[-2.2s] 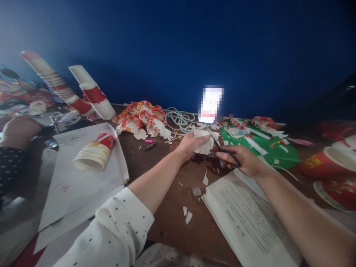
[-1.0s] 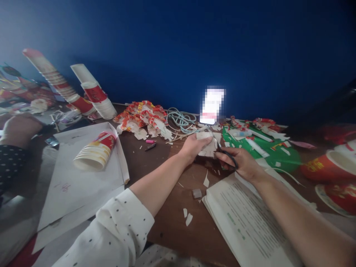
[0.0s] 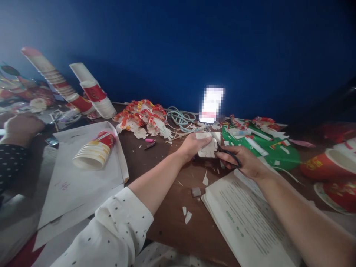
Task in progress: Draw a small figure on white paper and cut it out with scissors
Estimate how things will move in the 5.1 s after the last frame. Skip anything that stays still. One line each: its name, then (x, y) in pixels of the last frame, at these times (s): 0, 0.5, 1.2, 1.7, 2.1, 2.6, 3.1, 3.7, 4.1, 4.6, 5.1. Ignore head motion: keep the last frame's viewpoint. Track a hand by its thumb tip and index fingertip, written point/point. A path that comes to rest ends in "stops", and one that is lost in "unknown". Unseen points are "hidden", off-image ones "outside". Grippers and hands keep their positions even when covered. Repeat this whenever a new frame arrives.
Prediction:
black-handled scissors: (222, 150) (222, 150) (221, 151) (221, 150) (221, 151) (221, 150) (220, 150) (219, 149) (219, 149) (233, 138) (236, 136)
left hand: (214, 137)/(212, 137) (215, 137)/(211, 138) (215, 137)/(212, 138) (214, 137)/(212, 138) (215, 137)/(212, 139) (212, 137)/(212, 137) (212, 137)/(211, 137) (213, 136)/(212, 138) (212, 136)/(211, 138) (213, 138)/(212, 138) (215, 146)/(215, 136)
right hand: (215, 155)/(219, 160) (215, 154)/(219, 160) (214, 155)/(219, 160) (213, 155)/(217, 160) (213, 155)/(217, 160) (215, 153)/(218, 161) (214, 153)/(218, 160) (212, 150)/(219, 161) (211, 152)/(219, 159) (224, 141)/(222, 138) (225, 141)/(225, 135)

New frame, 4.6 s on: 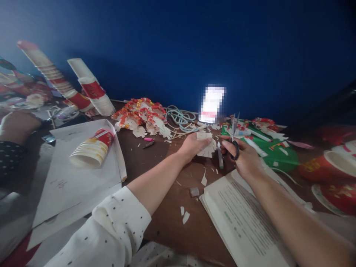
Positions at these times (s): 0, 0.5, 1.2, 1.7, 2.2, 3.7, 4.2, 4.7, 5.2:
small white paper piece: (206, 144) (211, 146) (213, 140) (215, 132) (197, 109) (191, 113) (196, 112) (206, 113) (209, 114)
black-handled scissors: (233, 138) (236, 137) (231, 140) (233, 139) (227, 138) (222, 130) (215, 131) (214, 129) (220, 130)
left hand: (213, 138)/(211, 138) (214, 146)/(215, 136) (214, 141)/(209, 132) (220, 140)/(215, 140) (204, 115)/(199, 117) (196, 117)/(195, 123) (202, 116)/(198, 121) (211, 118)/(206, 121) (212, 120)/(208, 122)
right hand: (223, 142)/(221, 138) (225, 141)/(224, 135) (219, 146)/(221, 140) (220, 143)/(220, 138) (218, 141)/(215, 136) (215, 130)/(213, 128) (207, 132)/(205, 134) (209, 135)/(206, 135) (215, 134)/(210, 135)

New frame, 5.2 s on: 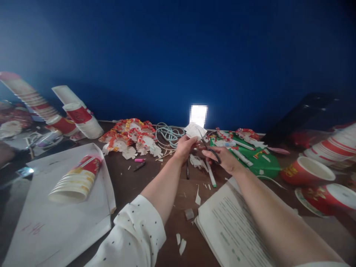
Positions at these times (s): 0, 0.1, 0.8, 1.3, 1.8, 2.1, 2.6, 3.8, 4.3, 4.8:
right hand: (202, 151)/(199, 151) (203, 151)/(199, 151) (203, 152)/(200, 154) (203, 152)/(200, 154) (202, 152)/(198, 151) (202, 152)/(199, 153) (201, 152)/(198, 153) (200, 152)/(199, 153) (201, 151)/(203, 156) (201, 152)/(204, 158)

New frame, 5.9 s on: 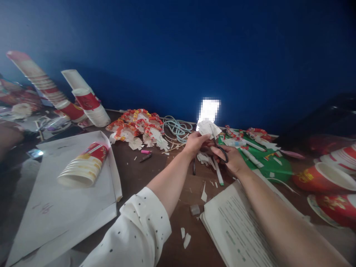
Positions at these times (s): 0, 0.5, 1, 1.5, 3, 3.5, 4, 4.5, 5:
right hand: (211, 147)/(208, 147) (211, 148)/(208, 148) (211, 148)/(208, 148) (211, 148)/(214, 155) (210, 148)/(215, 156) (211, 147)/(207, 148) (210, 148)/(206, 148) (210, 147)/(209, 153) (210, 146)/(211, 155)

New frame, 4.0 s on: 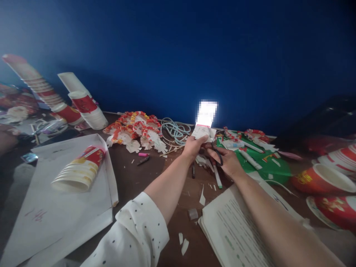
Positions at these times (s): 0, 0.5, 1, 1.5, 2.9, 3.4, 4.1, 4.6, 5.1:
right hand: (208, 150)/(204, 150) (208, 149)/(207, 155) (208, 149)/(209, 157) (207, 150)/(210, 158) (208, 151)/(207, 153) (208, 150)/(206, 152) (208, 149)/(209, 157) (208, 149)/(204, 152) (208, 150)/(208, 156)

